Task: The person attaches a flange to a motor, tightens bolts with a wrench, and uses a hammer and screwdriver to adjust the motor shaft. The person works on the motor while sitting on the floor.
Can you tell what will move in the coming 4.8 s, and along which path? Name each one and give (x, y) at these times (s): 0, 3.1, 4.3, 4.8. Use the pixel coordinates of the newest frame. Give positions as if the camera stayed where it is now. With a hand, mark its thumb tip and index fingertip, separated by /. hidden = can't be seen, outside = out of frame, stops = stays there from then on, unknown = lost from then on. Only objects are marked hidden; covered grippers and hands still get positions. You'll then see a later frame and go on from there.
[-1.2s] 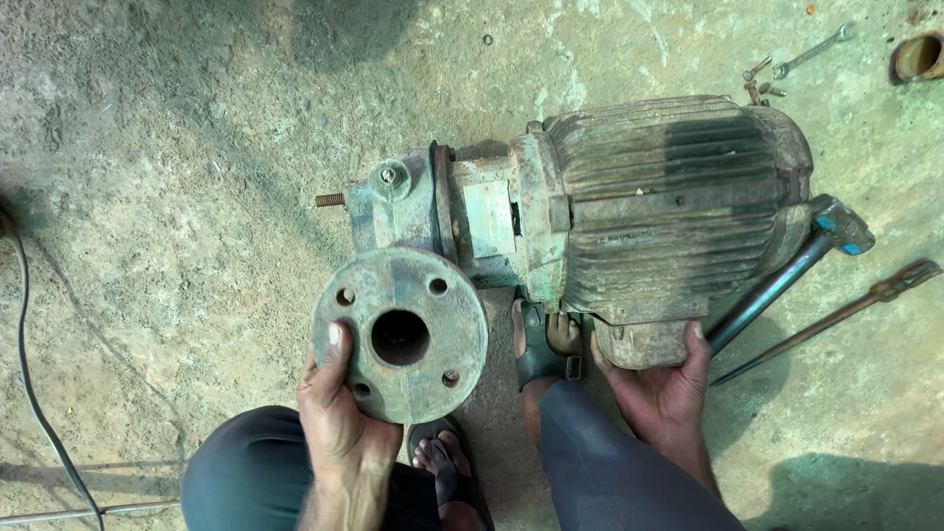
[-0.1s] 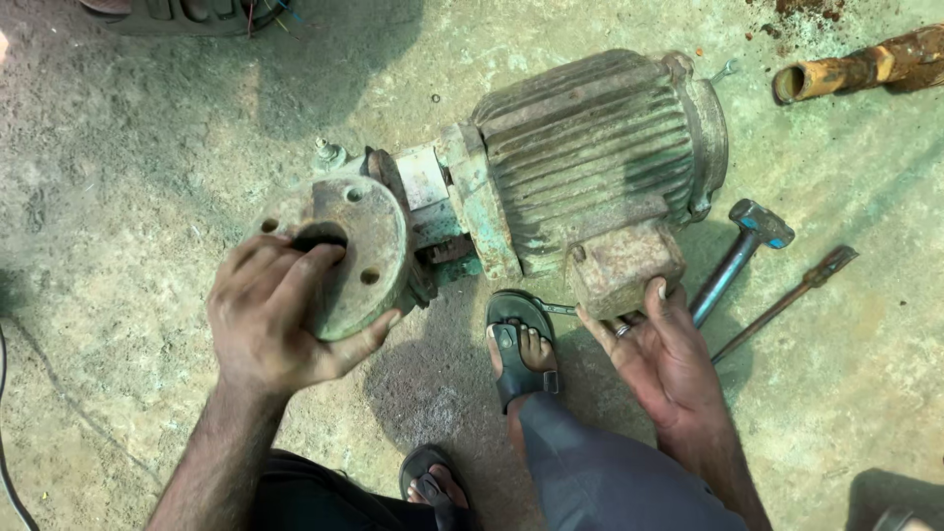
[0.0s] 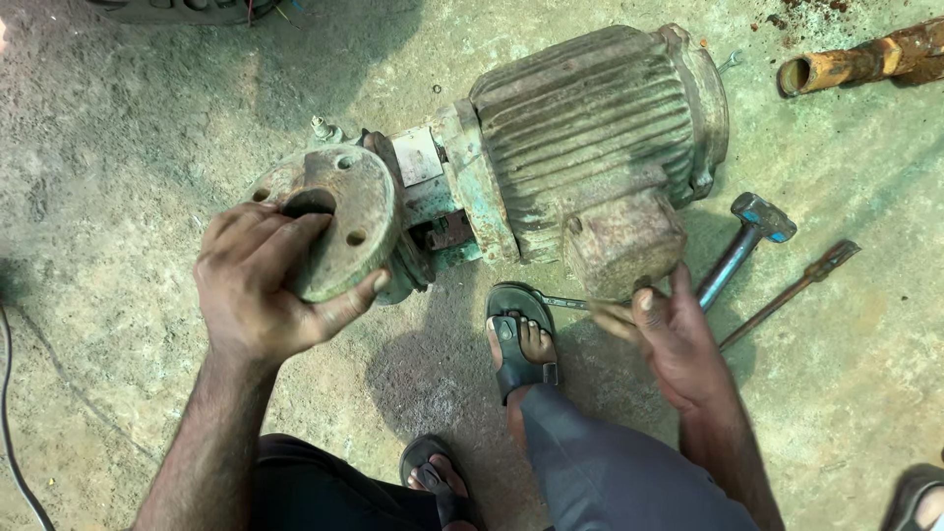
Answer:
rusty motor with flanged pump housing: (487, 180) (289, 96) (291, 84) (282, 87)
large open-ended steel wrench: (575, 304) (575, 304) (498, 187) (408, 135)
left hand: (373, 275)/(323, 227) (344, 191)/(303, 167) (325, 172)/(283, 153) (320, 172)/(281, 150)
right hand: (642, 297)/(661, 248) (366, 63)/(366, 18) (517, 215)/(507, 197) (431, 162)/(419, 143)

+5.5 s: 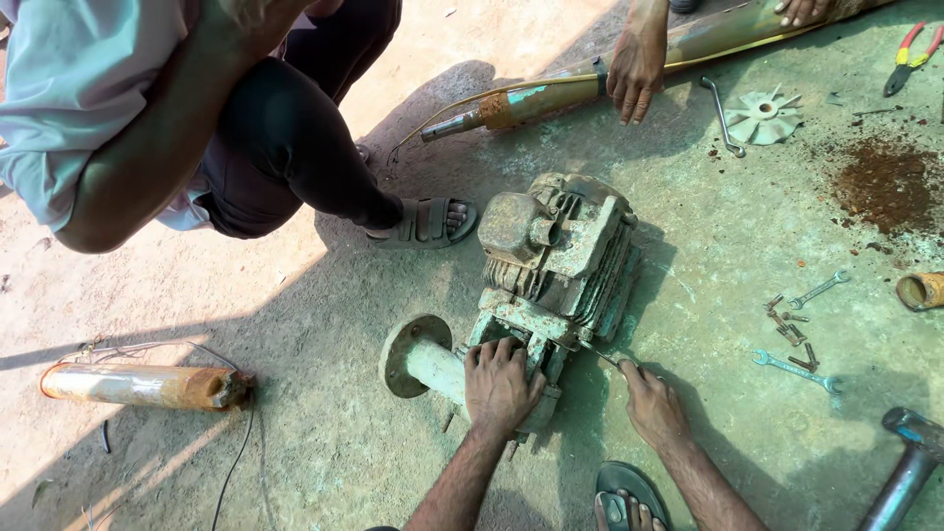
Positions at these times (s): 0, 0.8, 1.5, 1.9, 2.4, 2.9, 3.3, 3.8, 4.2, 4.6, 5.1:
rusty motor with flanged pump housing: (537, 305) (530, 315) (524, 318) (518, 320) (514, 327) (519, 326) (522, 323) stops
large open-ended steel wrench: (625, 369) (620, 383) (600, 376) (592, 376) (590, 382) (596, 390) (604, 383) (614, 415) (611, 383) (590, 358) (612, 385)
motor housing bolt: (586, 338) (574, 356) (569, 351) (565, 354) (563, 360) (577, 373) (570, 360) (571, 351) (582, 356) (560, 341) (575, 344)
left hand: (542, 375)/(518, 360) (526, 390)/(506, 362) (522, 385)/(501, 363) (529, 392)/(496, 365) (529, 404)/(495, 379) (538, 418)/(503, 372) (531, 406)/(506, 373) (541, 405)/(504, 365) (546, 405)/(508, 359) (541, 400)/(508, 357) (548, 396)/(510, 352)
right hand: (636, 388)/(627, 364) (631, 401)/(626, 383) (602, 392)/(603, 374) (595, 389)/(596, 376) (607, 401)/(608, 388) (604, 407)/(611, 391) (618, 390)/(630, 392) (631, 438)/(630, 424) (629, 409)/(626, 394) (616, 377)/(620, 370) (635, 413)/(628, 393)

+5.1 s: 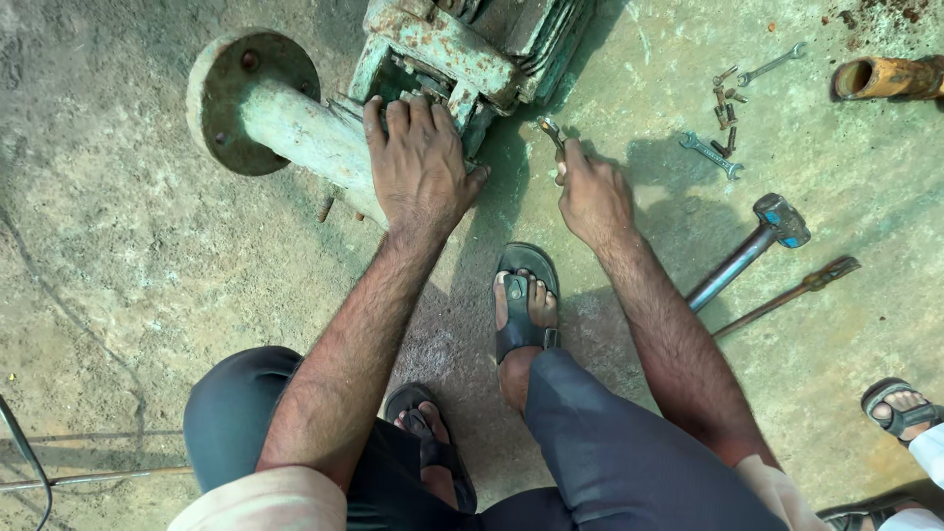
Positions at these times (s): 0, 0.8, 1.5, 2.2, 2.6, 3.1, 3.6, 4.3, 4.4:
rusty motor with flanged pump housing: (454, 52) (450, 60) (450, 60) (442, 55) (441, 50) (440, 41) stops
large open-ended steel wrench: (569, 158) (586, 138) (546, 138) (544, 149) (571, 151) (536, 134) (575, 115) (527, 141) (526, 140)
motor housing bolt: (527, 94) (524, 98) (523, 103) (514, 100) (510, 90) (506, 92) (506, 80) (502, 94) (501, 97)
right hand: (576, 178)/(572, 154) (573, 144)/(579, 117) (545, 152)/(545, 124) (553, 171)/(552, 140) (587, 166)/(577, 134) (542, 173)/(542, 126) (562, 121)/(562, 101) (526, 164)/(529, 146) (526, 161)/(530, 144)

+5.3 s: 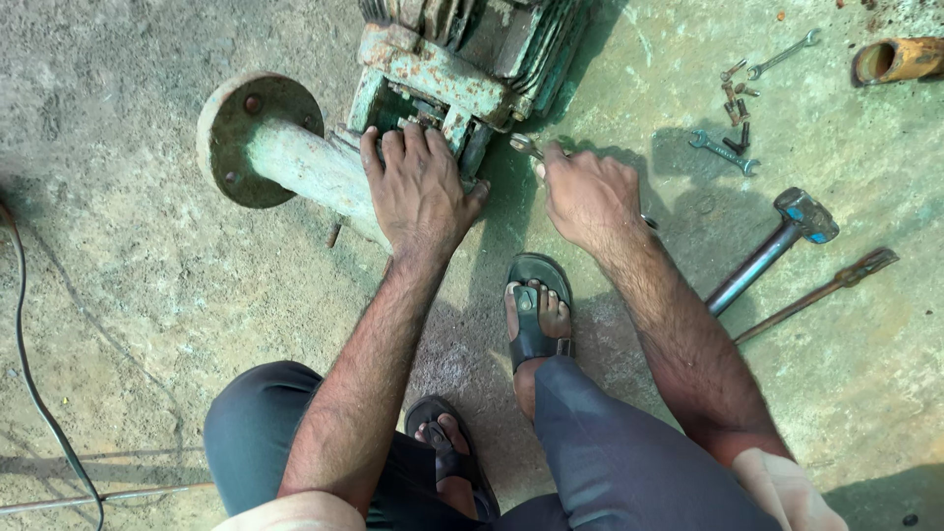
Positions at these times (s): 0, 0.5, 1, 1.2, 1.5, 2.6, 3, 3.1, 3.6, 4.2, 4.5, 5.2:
rusty motor with flanged pump housing: (445, 71) (445, 63) (445, 58) (446, 53) (445, 53) (438, 43) (435, 38) (443, 42) outside outside outside outside
large open-ended steel wrench: (575, 177) (540, 145) (600, 148) (548, 146) (542, 143) (545, 128) (580, 147) (589, 164) (723, 159) outside (924, 284) (924, 328)
motor housing bolt: (519, 115) (522, 106) (522, 102) (522, 99) (523, 102) (518, 89) (516, 86) (519, 96) (673, 69) (673, 69) (673, 69) (667, 25)
left hand: (481, 187)/(423, 142) (483, 184)/(427, 139) (482, 179)/(427, 132) (482, 179)/(425, 130) (480, 180)/(424, 130) (477, 172)/(418, 119) (477, 169)/(417, 121) (482, 171)/(423, 121) (547, 155)/(484, 80) (599, 93)/(538, 26) (585, 71)/outside (541, 27)/(570, 2)
right hand: (553, 175)/(559, 149) (533, 162)/(540, 155) (582, 139)/(591, 125) (549, 156)/(551, 137) (540, 149)/(550, 125) (542, 138)/(552, 101) (556, 131)/(557, 104) (569, 149)/(571, 117) (653, 151)/(653, 139) (897, 71)/(903, 32) (744, 110)/(767, 84) outside/(615, 8)

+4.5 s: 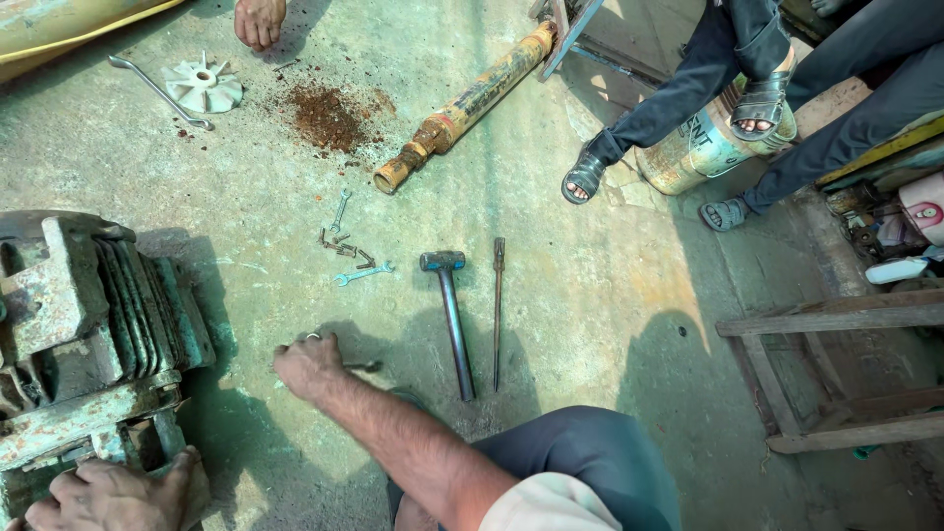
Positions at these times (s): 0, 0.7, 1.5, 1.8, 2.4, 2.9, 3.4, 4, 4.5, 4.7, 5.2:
rusty motor with flanged pump housing: (86, 391) (75, 396) (60, 369) (59, 376) (45, 376) (52, 374) (47, 387) (47, 385) (43, 388) (41, 392) (46, 384)
large open-ended steel wrench: (327, 369) (308, 400) stops
motor housing bolt: (171, 398) (141, 420) (132, 393) (138, 392) (133, 389) (148, 381) (144, 393) (138, 392) (142, 394) (136, 400) (154, 384)
left hand: (177, 463)/(70, 483) (131, 479)/(132, 450) (114, 429)/(131, 410) (128, 414)/(154, 393) (124, 455)/(138, 421) (103, 474)/(60, 452) (129, 475)/(70, 461) (163, 473)/(92, 467) (166, 472)/(84, 471) (167, 468)/(78, 471) (151, 477)/(41, 491)
right hand: (286, 372)/(282, 354) (123, 437)/(150, 427) (133, 418)/(153, 387) (132, 400)/(164, 387) (130, 392)/(155, 386) (149, 386)/(167, 383) (144, 394)/(151, 393) (140, 394)/(157, 396) (141, 396)/(147, 396) (138, 404)/(153, 404) (155, 390)/(167, 391)

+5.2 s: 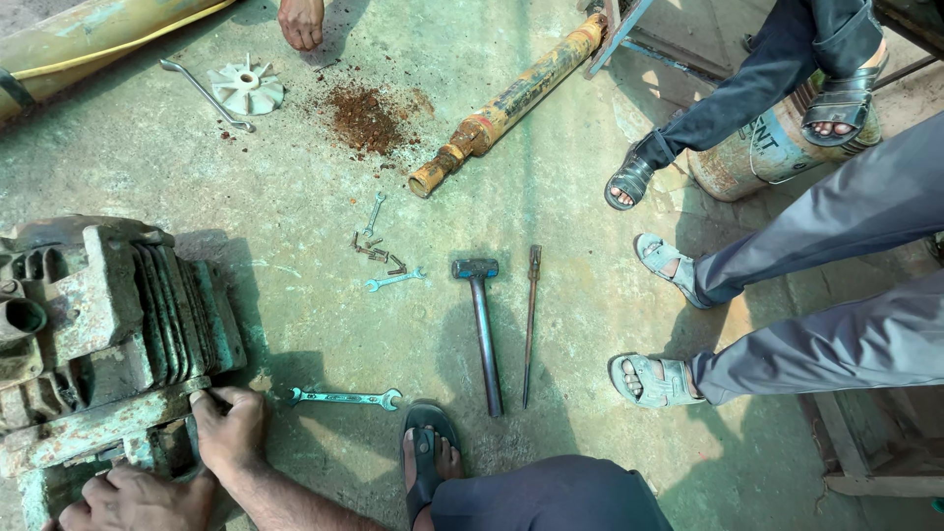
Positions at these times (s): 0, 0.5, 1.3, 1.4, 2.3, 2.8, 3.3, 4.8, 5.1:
rusty motor with flanged pump housing: (106, 395) (96, 411) (84, 436) (75, 443) (22, 497) (24, 504) (21, 512) outside outside
motor housing bolt: (199, 394) (191, 405) (189, 421) (183, 426) (160, 456) (163, 460) (159, 469) (141, 487) (143, 486)
left hand: (200, 481)/(105, 494) (201, 479)/(105, 507) (194, 503)/(105, 523) (182, 514)/(98, 529) outside outside outside outside outside
right hand: (199, 399)/(210, 400) (186, 407)/(204, 402) (186, 423)/(193, 424) (179, 425)/(182, 432) (159, 463)/(159, 465) (164, 462)/(171, 460) (158, 474)/(168, 469) (145, 491)/(155, 486) (145, 490)/(152, 493)

